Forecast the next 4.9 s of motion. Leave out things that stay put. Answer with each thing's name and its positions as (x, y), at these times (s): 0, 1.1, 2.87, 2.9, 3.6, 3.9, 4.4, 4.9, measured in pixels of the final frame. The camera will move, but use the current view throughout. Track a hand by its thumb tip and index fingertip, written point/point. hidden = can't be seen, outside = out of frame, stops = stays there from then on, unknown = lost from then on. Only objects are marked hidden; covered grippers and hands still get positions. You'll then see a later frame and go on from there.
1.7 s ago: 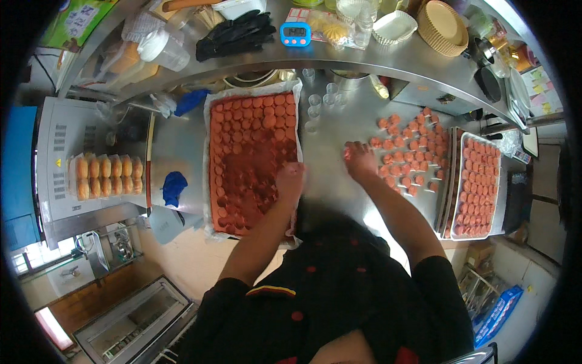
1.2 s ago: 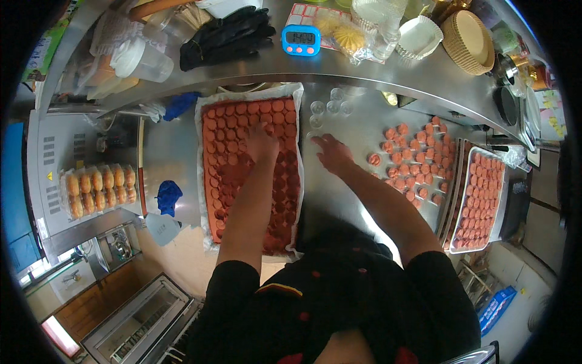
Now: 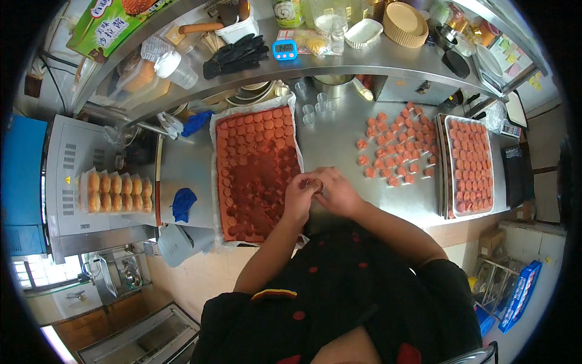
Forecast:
small clear plastic cup: (314, 186) (357, 174) (366, 166) stops
red cake round: (311, 184) (356, 172) (366, 166) stops
small clear plastic cup: (308, 120) (308, 120) (337, 176) (342, 180) (365, 177) (345, 161) (311, 190) (298, 192)
red cake round: hidden hidden (311, 120) (311, 120) (319, 129) (329, 159) (305, 189) (295, 191)
left hand: (317, 182)/(313, 174) (284, 170)/(280, 167) (310, 174)/(306, 165) (311, 172)/(306, 162) (319, 137)/(314, 127) (328, 170)/(328, 155) (308, 191)/(308, 179) (300, 189)/(296, 178)
right hand: (317, 196)/(311, 177) (356, 180)/(359, 165) (337, 187)/(335, 172) (341, 191)/(340, 175) (358, 193)/(360, 177) (341, 179)/(342, 160) (309, 199)/(309, 179) (301, 202)/(301, 183)

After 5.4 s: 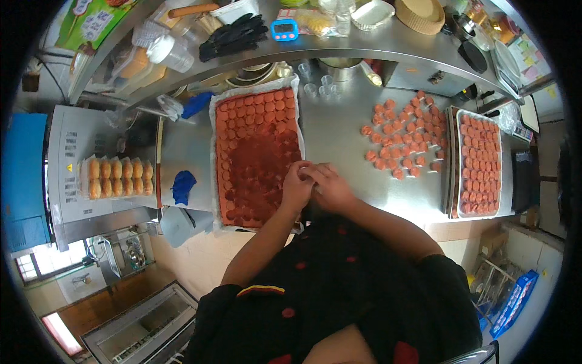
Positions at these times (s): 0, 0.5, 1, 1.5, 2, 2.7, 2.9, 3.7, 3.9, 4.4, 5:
small clear plastic cup: (309, 175) (322, 171) (348, 157) (362, 148) stops
red cake round: (307, 173) (321, 169) (348, 156) (362, 148) stops
small clear plastic cup: (325, 92) (325, 92) (325, 92) (325, 92) (344, 124) (316, 166) (306, 170) (309, 178) (306, 179) (314, 179) (355, 120)
red cake round: hidden hidden hidden hidden hidden (273, 161) (297, 166) (307, 177) (304, 176) (313, 177) (354, 119)
left hand: (313, 172)/(310, 164) (324, 168)/(323, 163) (317, 159)/(315, 154) (238, 152)/(230, 144) (240, 153)/(232, 139) (285, 168)/(276, 156) (308, 177)/(300, 161) (313, 174)/(312, 165) (316, 176)/(315, 166) (320, 172)/(322, 168) (293, 162)/(293, 155)
right hand: (313, 189)/(307, 169) (323, 186)/(321, 166) (349, 164)/(350, 151) (348, 110)/(347, 95) (351, 132)/(352, 128) (319, 180)/(320, 157) (307, 180)/(304, 155) (311, 186)/(310, 165) (311, 189)/(307, 169) (317, 188)/(310, 168) (355, 127)/(357, 118)

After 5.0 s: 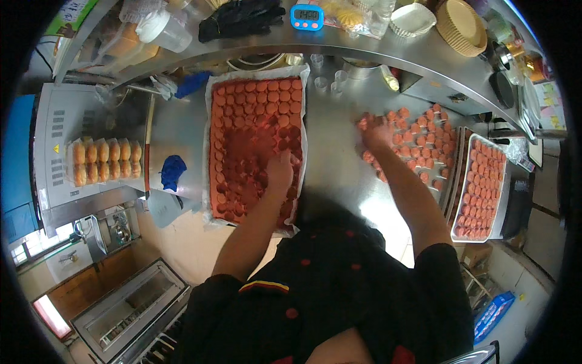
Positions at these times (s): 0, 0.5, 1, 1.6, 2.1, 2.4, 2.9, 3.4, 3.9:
small clear plastic cup: (364, 124) (372, 122) (381, 120) stops
red cake round: (364, 123) (372, 121) (381, 119) stops
small clear plastic cup: (336, 88) (336, 88) (339, 153) (330, 181) (321, 191) (320, 191) (325, 190) (347, 184) (371, 178)
red cake round: hidden (283, 125) (284, 124) (320, 178) (318, 184) (317, 184) (324, 187) (347, 182) (371, 178)
left hand: (292, 159)/(292, 152) (283, 137)/(283, 118) (283, 133)/(282, 120) (322, 184)/(318, 166) (322, 180)/(318, 169) (325, 182)/(322, 171) (325, 180)/(327, 177) (317, 159)/(315, 154) (298, 125)/(290, 122)
right hand: (362, 130)/(365, 120) (343, 111)/(343, 101) (340, 165)/(341, 159) (325, 186)/(327, 165) (321, 194)/(324, 175) (321, 198)/(321, 177) (325, 195)/(324, 179) (344, 186)/(351, 172) (340, 116)/(338, 96)

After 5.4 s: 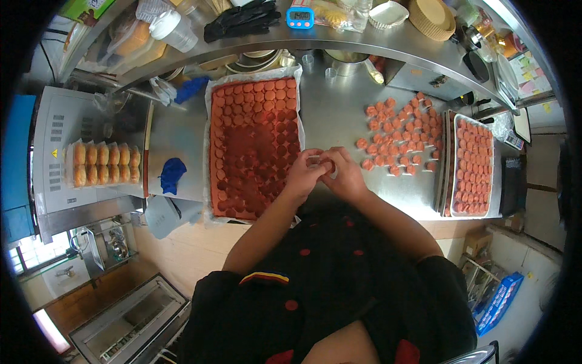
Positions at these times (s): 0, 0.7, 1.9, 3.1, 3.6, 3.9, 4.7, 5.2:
small clear plastic cup: (323, 165) (330, 167) (364, 121) stops
red cake round: (319, 163) (329, 166) (364, 120) stops
small clear plastic cup: (330, 74) (330, 74) (330, 74) (330, 183) (336, 173) (326, 157) (310, 171) (313, 171)
red cake round: hidden hidden hidden hidden (243, 122) (265, 144) (303, 168) (311, 169)
left hand: (327, 162)/(322, 151) (330, 167)/(327, 155) (290, 124)/(290, 113) (264, 128)/(254, 125) (252, 121)/(248, 120) (274, 146)/(266, 137) (310, 168)/(306, 158) (315, 165)/(314, 160)
right hand: (324, 173)/(325, 155) (329, 176)/(325, 156) (345, 96)/(346, 85) (327, 186)/(331, 185) (337, 185)/(332, 171) (326, 172)/(324, 151) (309, 179)/(306, 157) (316, 183)/(314, 161)

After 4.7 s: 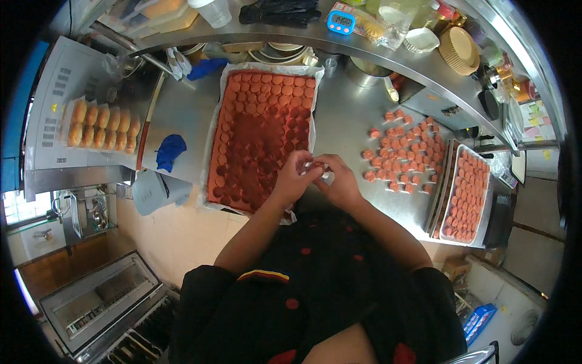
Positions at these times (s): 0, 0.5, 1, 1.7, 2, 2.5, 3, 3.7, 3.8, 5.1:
small clear plastic cup: (320, 172) (321, 172) (324, 170) hidden hidden hidden hidden (369, 142) stops
red cake round: (311, 167) (318, 170) (322, 168) hidden hidden hidden hidden (369, 142) stops
small clear plastic cup: (330, 66) (330, 66) (330, 66) hidden hidden hidden hidden (328, 168) (330, 171) (362, 193)
red cake round: hidden hidden hidden hidden hidden hidden (230, 209) (318, 170) (319, 172) (341, 187)
left hand: (319, 169)/(316, 159) (324, 166)/(323, 162) (326, 163)/(324, 157) (273, 174)/(269, 175) (228, 203)/(221, 201) (226, 191)/(221, 180) (239, 208)/(228, 200) (322, 179)/(319, 161) (324, 180)/(321, 162) (341, 179)/(343, 173)
right hand: (315, 180)/(318, 158) (321, 184)/(324, 163) (327, 179)/(327, 159) (353, 119)/(355, 102) (339, 82)/(340, 70) (332, 76)/(328, 61) (334, 74)/(335, 67) (338, 162)/(326, 157) (340, 163)/(327, 158) (342, 197)/(347, 175)

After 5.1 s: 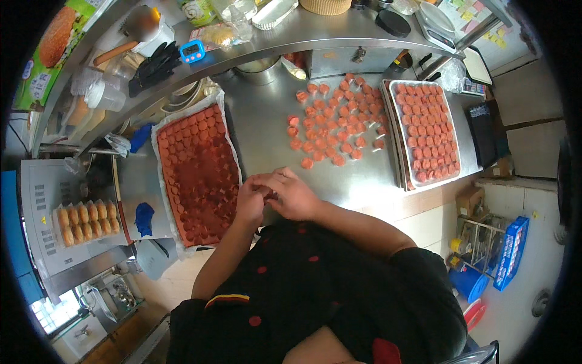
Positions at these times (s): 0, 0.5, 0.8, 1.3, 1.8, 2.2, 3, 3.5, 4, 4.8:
black baking tray with clear cups: (487, 132) (487, 132) (487, 132) (487, 132) (487, 132) (476, 137) (479, 148) (444, 145) (424, 126) (432, 126)
small clear plastic cup: (269, 193) (284, 183) (280, 183) (320, 194) (338, 176) hidden hidden hidden hidden hidden
red cake round: (267, 192) (283, 182) (279, 182) (319, 193) (337, 176) hidden hidden hidden hidden hidden
left hand: (268, 184)/(269, 176) (288, 181)/(285, 172) (287, 187)/(282, 177) (321, 191)/(321, 190) (340, 172)/(335, 169) (350, 186)/(347, 187) (334, 200)/(334, 206) (313, 215)/(313, 218) (301, 223)/(300, 226) (281, 215)/(280, 215)
right hand: (271, 201)/(260, 181) (287, 191)/(284, 174) (289, 200)/(284, 185) (380, 205)/(382, 212) (465, 175)/(464, 178) (477, 164)/(472, 168) (469, 187)/(469, 184) (466, 181)/(458, 179) (457, 152)/(460, 158) (422, 168)/(420, 164)

